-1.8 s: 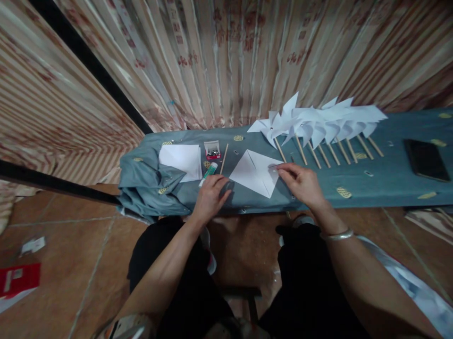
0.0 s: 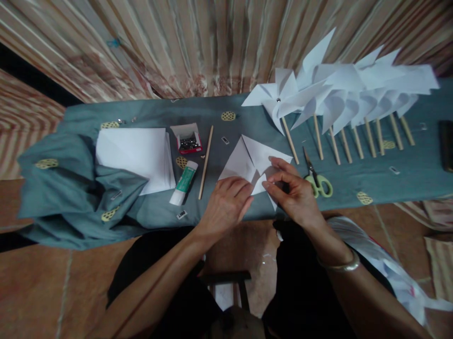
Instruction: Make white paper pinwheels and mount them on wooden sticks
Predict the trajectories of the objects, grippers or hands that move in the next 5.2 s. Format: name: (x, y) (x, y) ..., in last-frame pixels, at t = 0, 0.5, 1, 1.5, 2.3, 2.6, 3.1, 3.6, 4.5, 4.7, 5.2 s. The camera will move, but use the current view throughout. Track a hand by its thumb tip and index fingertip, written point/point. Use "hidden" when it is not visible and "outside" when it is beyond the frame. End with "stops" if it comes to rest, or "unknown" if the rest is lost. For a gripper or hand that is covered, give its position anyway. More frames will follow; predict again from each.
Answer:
left hand: (252, 198)/(254, 189) (250, 197)/(258, 188) (250, 197)/(257, 189) (251, 196)/(256, 190) (251, 196)/(255, 189) (251, 196)/(255, 190) (250, 196)/(253, 190) (249, 196)/(253, 192) (245, 195)/(254, 186) (241, 194)/(250, 184) (237, 188)/(244, 174)
right hand: (264, 183)/(265, 184) (261, 182)/(263, 184) (260, 180)/(262, 182) (258, 179)/(261, 182) (258, 183)/(251, 174) (257, 185)/(250, 174) (256, 189)/(246, 174) (283, 174)/(277, 152) (287, 164)/(283, 151) (288, 164)/(285, 154) (287, 172)/(284, 159)

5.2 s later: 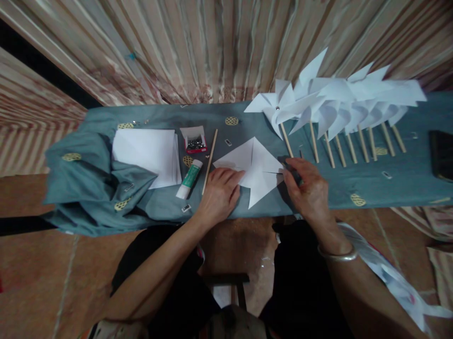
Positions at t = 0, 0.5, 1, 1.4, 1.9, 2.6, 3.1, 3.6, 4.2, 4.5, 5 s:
white paper square with diagonal cuts (pinwheel head): (252, 170) (251, 170) (250, 170) (251, 170) (251, 171) (251, 170) (251, 170) (251, 170) (253, 171) (252, 173) (246, 179)
left hand: (238, 186)/(245, 173) (242, 178)/(242, 157) (241, 177)/(239, 151) (244, 176)/(240, 149) (242, 175)/(240, 149) (244, 185)/(244, 149) (243, 185)/(243, 149) (244, 182)/(243, 150) (243, 184)/(246, 155) (252, 192)/(255, 172) (251, 209)/(250, 202)
right hand: (284, 172)/(282, 161) (261, 188)/(251, 179) (249, 197)/(252, 182) (253, 196)/(252, 186) (256, 192)/(251, 184) (256, 191)/(251, 183) (256, 191)/(251, 184) (256, 191)/(251, 184) (282, 176)/(279, 164) (281, 181)/(277, 169) (277, 193)/(270, 183)

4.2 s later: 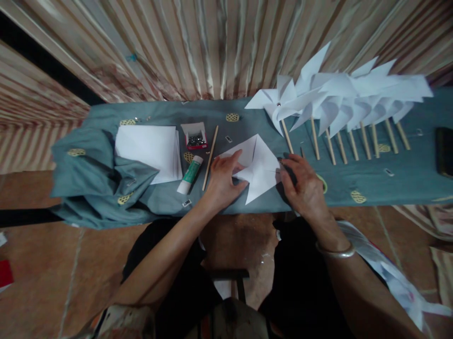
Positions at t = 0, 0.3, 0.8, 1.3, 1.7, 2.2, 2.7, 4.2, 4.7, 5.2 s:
white paper square with diagonal cuts (pinwheel head): (253, 168) (252, 169) (246, 176) (249, 177) (251, 179) (251, 177) stops
left hand: (243, 180)/(246, 152) (252, 188)/(254, 168) (250, 205)/(250, 198) (250, 205)/(248, 205) (251, 208)/(250, 210) (250, 208)/(257, 195) (249, 206)/(254, 203) stops
right hand: (282, 172)/(279, 161) (281, 178)/(277, 165) (276, 189)/(270, 180) (276, 197)/(269, 186) (268, 200)/(265, 193) (260, 190)/(262, 189) (255, 188)/(258, 189) (256, 187)/(252, 185) (255, 188)/(249, 183) (257, 191)/(242, 178)

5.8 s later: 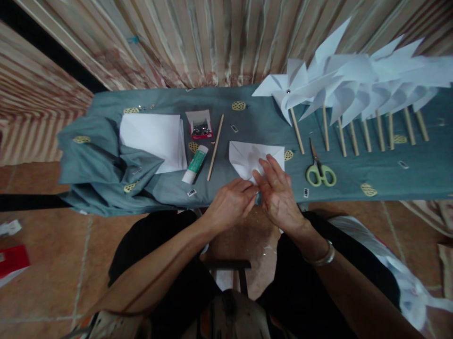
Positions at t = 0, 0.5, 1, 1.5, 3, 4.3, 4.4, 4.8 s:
left hand: (253, 197)/(257, 194) (254, 198)/(257, 195) (252, 198)/(260, 188) (239, 190)/(250, 181) (256, 199)/(255, 196) (247, 193)/(251, 191) stops
right hand: (260, 187)/(247, 169) (258, 182)/(247, 174) (277, 158)/(274, 143) (284, 159)/(282, 150) (284, 170)/(284, 165) (291, 179)/(275, 171) (291, 181)/(276, 173) (274, 194)/(271, 181)

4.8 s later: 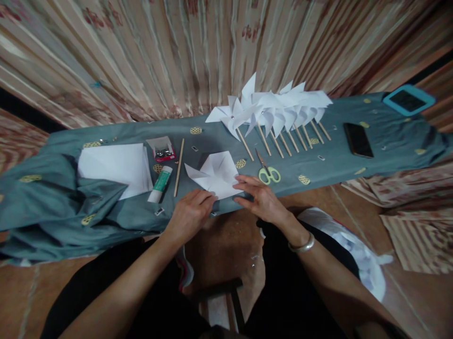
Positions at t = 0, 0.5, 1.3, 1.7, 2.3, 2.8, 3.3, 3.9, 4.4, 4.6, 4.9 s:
left hand: (211, 202)/(216, 200) (216, 205)/(218, 200) (215, 205)/(217, 204) (215, 206)/(217, 205) (215, 207)/(217, 207) (216, 207)/(216, 208) (220, 209)/(226, 199) (221, 209)/(226, 203) (217, 208)/(223, 200) stops
right hand: (236, 199)/(231, 189) (234, 198)/(229, 197) (234, 199)/(230, 197) (233, 197)/(229, 195) (228, 192)/(229, 193) (227, 191)/(229, 192) (222, 188)/(223, 189) (225, 191)/(228, 191) (219, 187)/(222, 186) stops

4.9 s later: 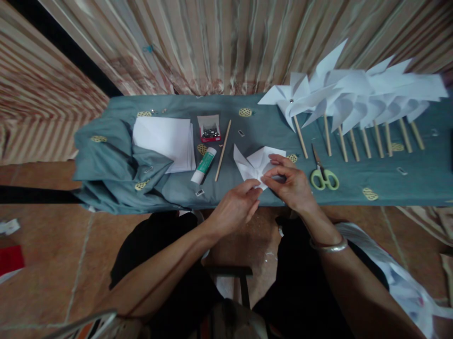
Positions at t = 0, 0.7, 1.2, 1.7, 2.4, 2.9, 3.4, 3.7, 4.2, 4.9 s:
left hand: (257, 201)/(264, 196) (257, 201)/(263, 196) (256, 201)/(262, 197) (257, 200)/(262, 196) (256, 200)/(261, 198) (255, 200)/(262, 197) (255, 200)/(263, 195) (255, 199)/(263, 194) (253, 197)/(264, 181) (240, 190)/(249, 179)
right hand: (262, 178)/(264, 178) (261, 177)/(263, 178) (260, 177)/(262, 179) (260, 175)/(262, 177) (263, 180)/(253, 173) (264, 191)/(252, 173) (264, 187)/(249, 172) (263, 188)/(250, 173) (288, 172)/(282, 152) (284, 158)/(282, 143)

